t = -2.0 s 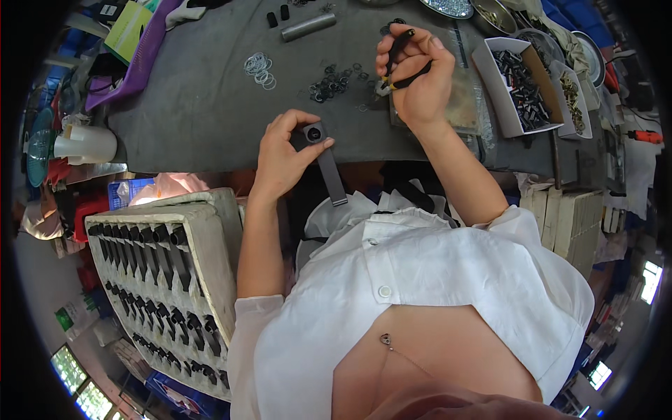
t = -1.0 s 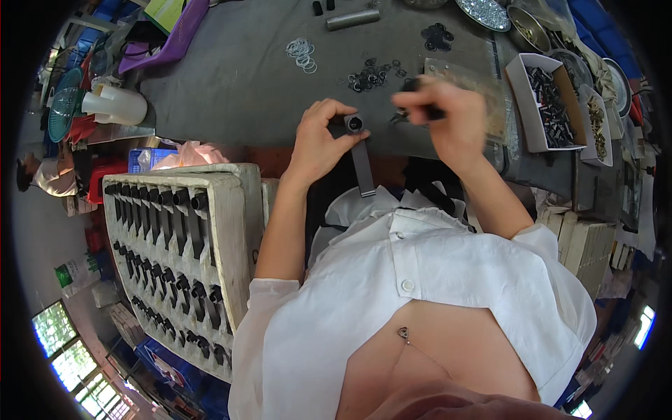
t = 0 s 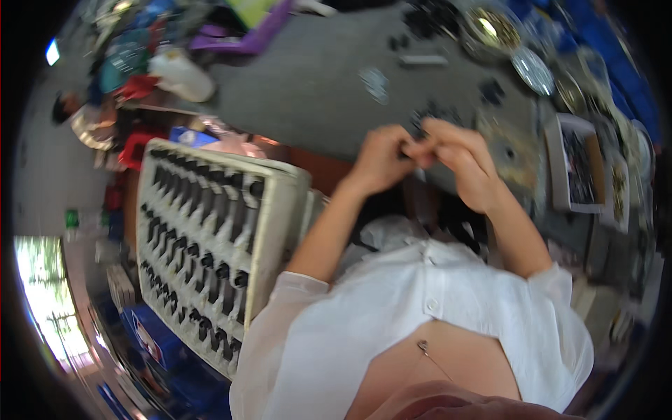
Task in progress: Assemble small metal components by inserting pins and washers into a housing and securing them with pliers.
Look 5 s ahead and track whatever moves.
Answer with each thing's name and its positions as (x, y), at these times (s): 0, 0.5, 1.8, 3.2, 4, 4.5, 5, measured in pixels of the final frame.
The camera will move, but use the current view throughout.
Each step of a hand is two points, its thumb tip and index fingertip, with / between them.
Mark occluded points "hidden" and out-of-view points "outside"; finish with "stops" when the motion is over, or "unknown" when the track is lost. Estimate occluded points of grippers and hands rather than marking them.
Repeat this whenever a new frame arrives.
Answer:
black and yellow pliers: (418, 132) (444, 133) (436, 146) (414, 206) (577, 150) (570, 153) (558, 159)
dark gray metal lever handle: (420, 189) (430, 177) (412, 186) (183, 290) hidden hidden hidden
dark gray metal lever handle: hidden hidden hidden hidden (383, 148) (394, 161) (351, 120)
left hand: (417, 160)/(411, 147) (432, 163)/(417, 150) (410, 158)/(415, 134) (177, 281)/(173, 280) (370, 117)/(359, 117) (403, 133)/(393, 122) (369, 126)/(387, 122)
right hand: (443, 149)/(421, 151) (472, 139)/(438, 135) (427, 162)/(425, 143) (390, 204)/(389, 202) (573, 149)/(575, 146) (572, 154)/(576, 148) (533, 146)/(536, 136)

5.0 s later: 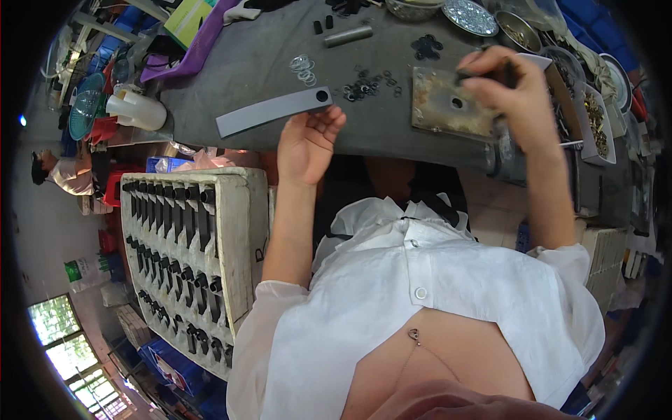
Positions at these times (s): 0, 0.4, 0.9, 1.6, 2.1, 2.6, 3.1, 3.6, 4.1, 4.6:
black and yellow pliers: (505, 89) (370, 144) (370, 154) (368, 134) (368, 134) (361, 124) (435, 70) (424, 70) (417, 77) (422, 91)
dark gray metal lever handle: (277, 109) (281, 150) (273, 163) (298, 161) (280, 159) (352, 156) stops
short black metal pin: (462, 76) (321, 116) (318, 134) (332, 128) (324, 135) hidden hidden hidden hidden hidden
left hand: (296, 110)/(314, 102) (291, 135)/(315, 123) (284, 140)/(305, 134) (306, 133)/(316, 127) (289, 138)/(307, 131) (339, 134)/(332, 125) (338, 127)/(327, 120) (340, 129)/(328, 122) stops
right hand: (471, 83)/(472, 72) (337, 114)/(340, 110) (336, 134)/(341, 129) (339, 139)/(340, 128) (335, 147)/(335, 134) (364, 128)/(364, 111) (480, 38)/(448, 22) (478, 40)/(432, 22) (475, 45)/(431, 28) (473, 55)/(430, 39)

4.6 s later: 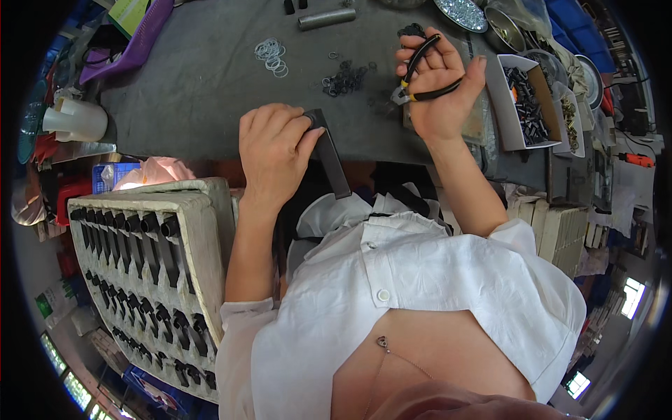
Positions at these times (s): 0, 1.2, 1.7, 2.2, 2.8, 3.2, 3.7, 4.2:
black and yellow pliers: (410, 88) (394, 72) (399, 97) (397, 108) (340, 104) (345, 94) (346, 103) (338, 151)
dark gray metal lever handle: (331, 156) (328, 162) (344, 161) (339, 161) (346, 164) (348, 165) (344, 166) (342, 179)
left hand: (318, 132)/(306, 122) (329, 137)/(317, 115) (341, 136)/(329, 116) (339, 135)/(328, 115) (341, 129)/(326, 113) (343, 131)/(327, 116) (336, 131)/(322, 114) (334, 142)/(331, 117)
right hand: (474, 55)/(423, 31) (424, 33)/(379, 32) (419, 69)/(395, 89) (427, 82)/(385, 97) (373, 120)/(341, 130) (377, 118)/(342, 126) (377, 126)/(350, 135) (350, 157)/(351, 161)

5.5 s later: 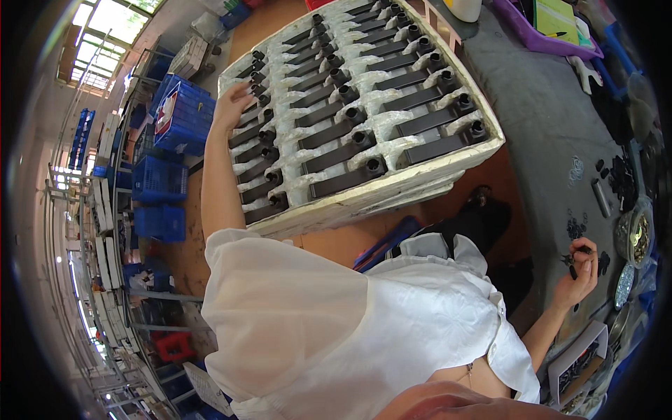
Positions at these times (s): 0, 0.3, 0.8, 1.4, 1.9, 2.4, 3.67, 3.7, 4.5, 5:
black and yellow pliers: (574, 262) (577, 262) (579, 263) (584, 253) (592, 343) (587, 349) (559, 259) (567, 260) (563, 252) (588, 254)
dark gray metal lever handle: hidden hidden (250, 99) (332, 30) (530, 203) (537, 198) (526, 182) (526, 181) (527, 226) (532, 240)
short black metal pin: hidden hidden hidden hidden hidden hidden (557, 249) (563, 247) (554, 229) hidden
left hand: (247, 100)/(245, 90) (230, 112)/(216, 112) (261, 82)/(251, 94) outside/(309, 3) (567, 194)/(547, 167) (559, 184)/(558, 168) (537, 184)/(546, 203) (537, 185)/(546, 204) (549, 207)/(548, 207) (550, 224)/(553, 215)
right hand: (587, 259)/(576, 258) (590, 260)/(579, 257) (593, 266)/(580, 259) (595, 253)/(589, 244) (598, 326)/(596, 325) (584, 348)/(584, 351) (550, 260)/(557, 247) (556, 257)/(564, 244) (553, 236)/(553, 236) (589, 240)/(588, 227)

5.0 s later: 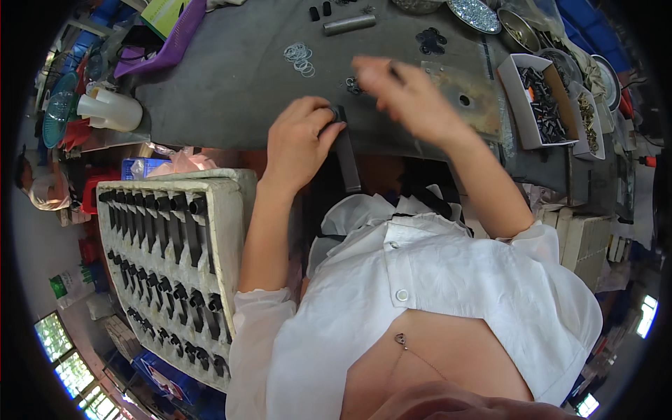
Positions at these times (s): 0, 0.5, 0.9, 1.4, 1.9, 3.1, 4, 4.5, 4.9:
black and yellow pliers: (395, 76) (378, 33) (383, 28) (382, 30) (378, 34) (385, 26) (368, 27) stops
dark gray metal lever handle: (346, 153) (357, 145) (353, 139) (354, 134) (355, 136) (362, 129) (359, 145) stops
left hand: (339, 122)/(328, 114) (340, 125)/(331, 118) (342, 117)/(333, 108) (339, 114)/(332, 106) (340, 112)/(334, 105) (347, 105)/(340, 96) (346, 121)/(335, 106) stops
right hand: (373, 74)/(365, 63) outside outside outside outside outside outside outside outside

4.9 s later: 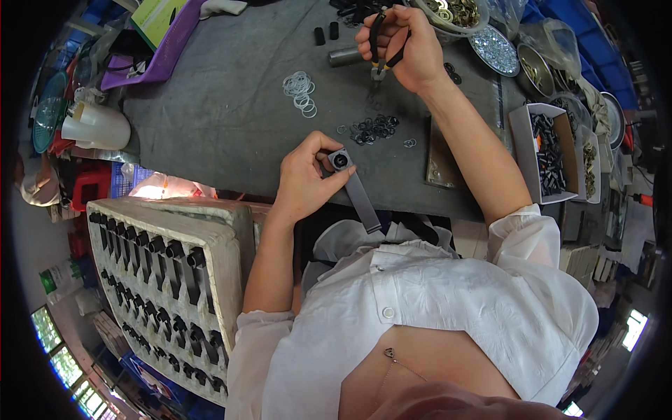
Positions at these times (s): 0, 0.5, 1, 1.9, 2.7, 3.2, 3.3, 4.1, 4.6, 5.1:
black and yellow pliers: (381, 61) (393, 57) (404, 73) (394, 75) (387, 74) (378, 76) (373, 74) (381, 72) (378, 70) (365, 89)
dark gray metal lever handle: (359, 195) (359, 194) (359, 193) (360, 195) (354, 182) (352, 183) (350, 184) (353, 211) stops
right hand: (403, 6)/(379, 19) (419, 6)/(390, 16) (442, 23)/(401, 26) (433, 29)/(393, 30) (427, 33)/(387, 32) (410, 24)/(374, 36) (399, 17)/(364, 33) (397, 20)/(369, 33) (397, 20)/(368, 32) (382, 57)/(375, 87)

